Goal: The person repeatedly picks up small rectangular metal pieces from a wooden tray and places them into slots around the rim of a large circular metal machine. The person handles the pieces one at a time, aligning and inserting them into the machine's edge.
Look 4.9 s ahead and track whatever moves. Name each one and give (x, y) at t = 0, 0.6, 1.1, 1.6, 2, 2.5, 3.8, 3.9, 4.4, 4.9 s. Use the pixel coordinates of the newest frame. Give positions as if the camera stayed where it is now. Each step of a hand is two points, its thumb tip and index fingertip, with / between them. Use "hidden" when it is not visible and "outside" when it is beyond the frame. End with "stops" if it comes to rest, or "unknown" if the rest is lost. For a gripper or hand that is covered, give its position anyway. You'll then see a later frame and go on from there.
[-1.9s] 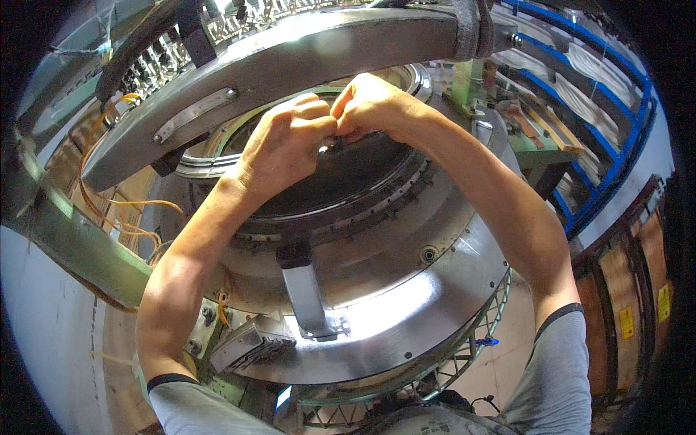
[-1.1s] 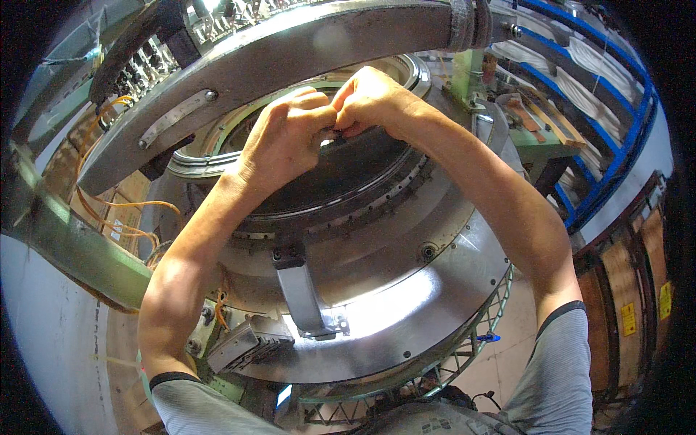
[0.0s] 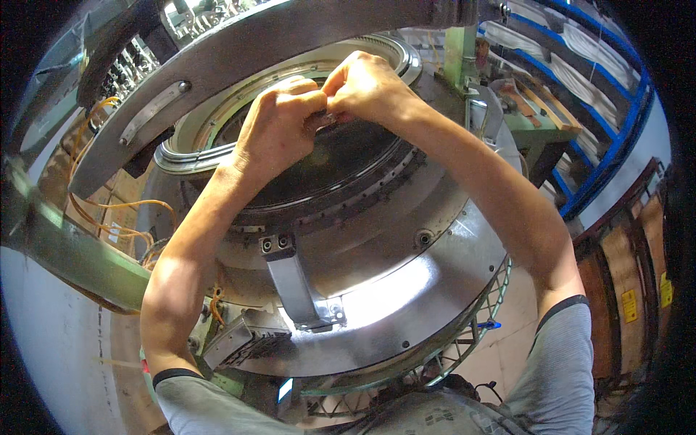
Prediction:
left hand: (319, 116)/(322, 109) (285, 150)/(283, 123) (270, 142)/(273, 123) (285, 129)/(287, 110) (301, 124)/(301, 111) (322, 116)/(313, 109) (239, 166)/(224, 147) (239, 222)/(233, 215) (507, 257)/(507, 246) (528, 218)/(525, 211)
right hand: (330, 103)/(328, 98) (310, 149)/(309, 130) (294, 147)/(294, 138) (302, 146)/(298, 119) (325, 137)/(312, 113) (335, 135)/(325, 108) (547, 252)/(546, 249) (558, 242)/(556, 240) (569, 172)/(566, 169) (545, 85)/(541, 82)

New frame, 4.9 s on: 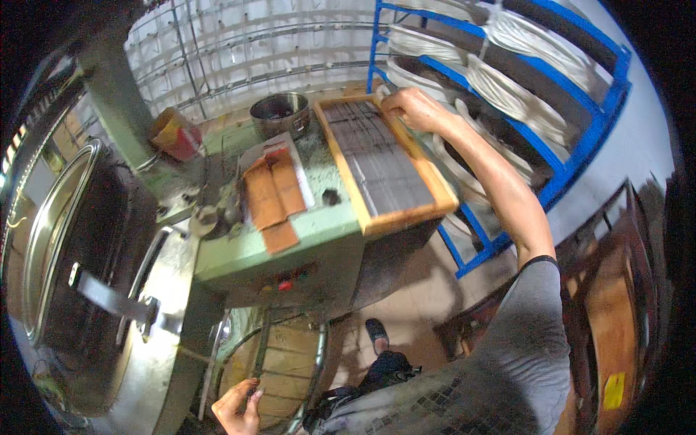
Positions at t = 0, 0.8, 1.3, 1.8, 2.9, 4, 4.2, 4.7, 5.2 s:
stack of small thin metal pieces: hidden hidden hidden (375, 116) (344, 115) (164, 404) (152, 416) (124, 429) outside
left hand: (258, 394)/(252, 386) (350, 276)/(340, 265) (363, 254)/(353, 248) (371, 232)/(363, 222) (344, 123)/(336, 113) (169, 412)/(143, 373) (159, 423)/(130, 382) outside/(112, 397) outside/(126, 410)
right hand: (392, 116)/(385, 111) (382, 117)/(371, 118) (380, 115)/(375, 114) (375, 114)/(368, 114) (374, 130)/(356, 113) (187, 416)/(147, 406) (167, 426)/(134, 415) (131, 434)/(106, 421) outside/(124, 434)

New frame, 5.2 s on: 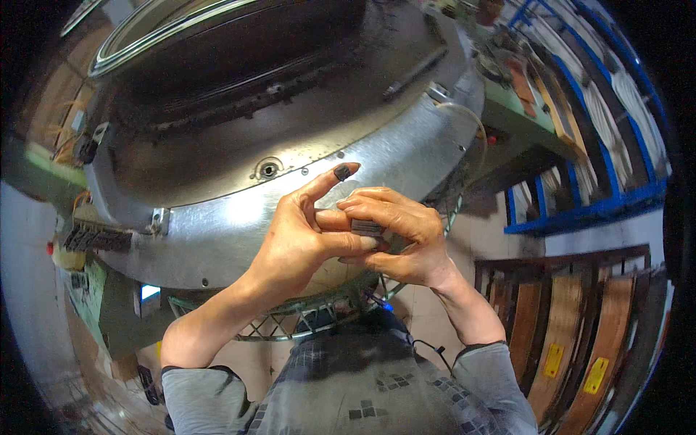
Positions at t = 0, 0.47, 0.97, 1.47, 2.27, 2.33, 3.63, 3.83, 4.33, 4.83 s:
stack of small thin metal pieces: (367, 227) (406, 308) (395, 322) (396, 326) (396, 315) (397, 315) (256, 178) (215, 162) (214, 153) (172, 67)
left hand: (370, 241)/(355, 173) (408, 317)/(402, 258) (400, 327)/(389, 284) (403, 315)/(396, 277) (400, 305)/(397, 267) (400, 306)/(398, 267) (285, 202)/(267, 193) (237, 174)/(219, 168) (217, 164)/(203, 155) (178, 90)/(181, 61)
right hand: (360, 257)/(349, 210) (392, 327)/(397, 290) (382, 337)/(388, 311) (380, 332)/(394, 305) (380, 322)/(394, 295) (381, 321)/(394, 294) (273, 204)/(263, 176) (226, 180)/(220, 154) (223, 157)/(210, 139) (177, 72)/(170, 59)

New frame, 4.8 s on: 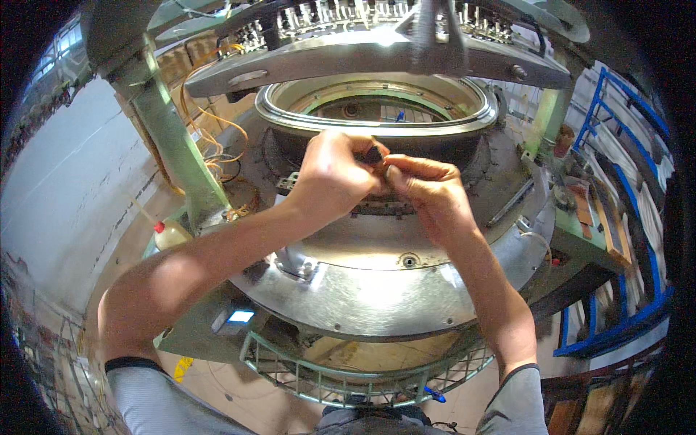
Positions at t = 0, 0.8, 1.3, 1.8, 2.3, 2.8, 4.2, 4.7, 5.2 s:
stack of small thin metal pieces: (383, 166) (387, 145) (389, 134) (391, 135) (391, 134) (390, 134) (395, 134) (400, 134) (401, 134)
left hand: (382, 185)/(385, 164) (379, 118)/(378, 104) (365, 122)/(370, 121) (364, 122)/(373, 121) (366, 123)/(373, 121) (365, 123)/(370, 121) (368, 124)/(375, 122) (372, 128)/(384, 125) (374, 127)/(383, 124)
right hand: (392, 174)/(382, 160) (375, 102)/(374, 101) (382, 128)/(380, 125) (381, 129)/(380, 125) (384, 126)/(382, 124) (383, 126)/(381, 124) (388, 128)/(386, 125) stops

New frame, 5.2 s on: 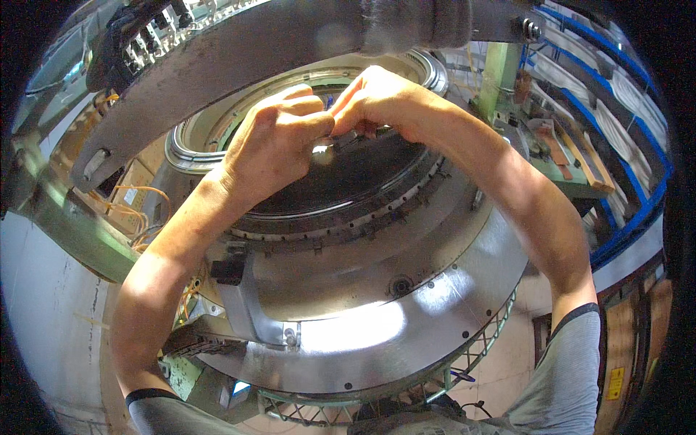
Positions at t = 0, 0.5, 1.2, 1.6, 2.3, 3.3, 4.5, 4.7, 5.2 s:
stack of small thin metal pieces: (346, 138) (356, 136) (356, 133) (363, 131) (372, 129) (373, 128) (381, 126) stops
left hand: (307, 141)/(319, 134) (323, 135)/(334, 129) (337, 131)/(334, 125) (346, 131)/(358, 119) (363, 123)/(371, 116) (364, 123)/(370, 112) (374, 115)/(380, 109) (376, 115)/(384, 109) (381, 113)/(396, 106)
right hand: (330, 132)/(326, 127) (344, 130)/(342, 127) (346, 130)/(342, 127) (359, 125)/(348, 122) (365, 121)/(355, 116) (365, 119)/(357, 116) (383, 114)/(369, 110) (384, 114)/(372, 111) (382, 115)/(370, 105)

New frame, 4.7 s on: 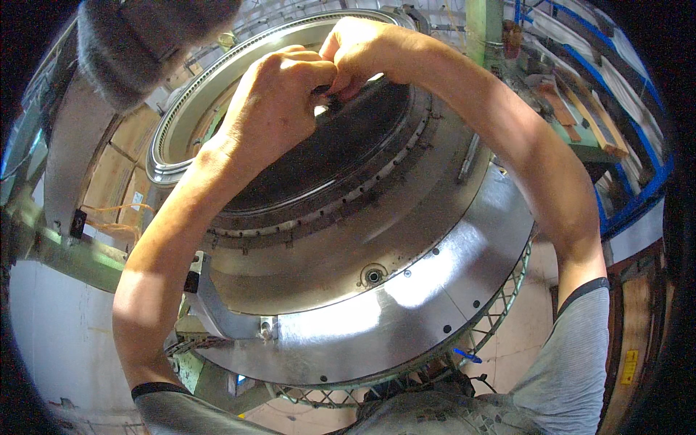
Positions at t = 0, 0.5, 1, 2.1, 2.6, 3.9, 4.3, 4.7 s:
left hand: (319, 95)/(325, 88) (326, 93)/(341, 81) (333, 91)/(337, 79) (267, 150)/(259, 121) (263, 131)/(259, 101) (309, 107)/(298, 96) (316, 102)/(309, 90) (332, 91)/(317, 84)
right hand: (333, 92)/(322, 91) (334, 92)/(322, 84) (336, 78)/(335, 74) (299, 144)/(296, 127) (293, 142)/(285, 126) (335, 121)/(313, 95) (333, 118)/(316, 94) (368, 88)/(363, 82)

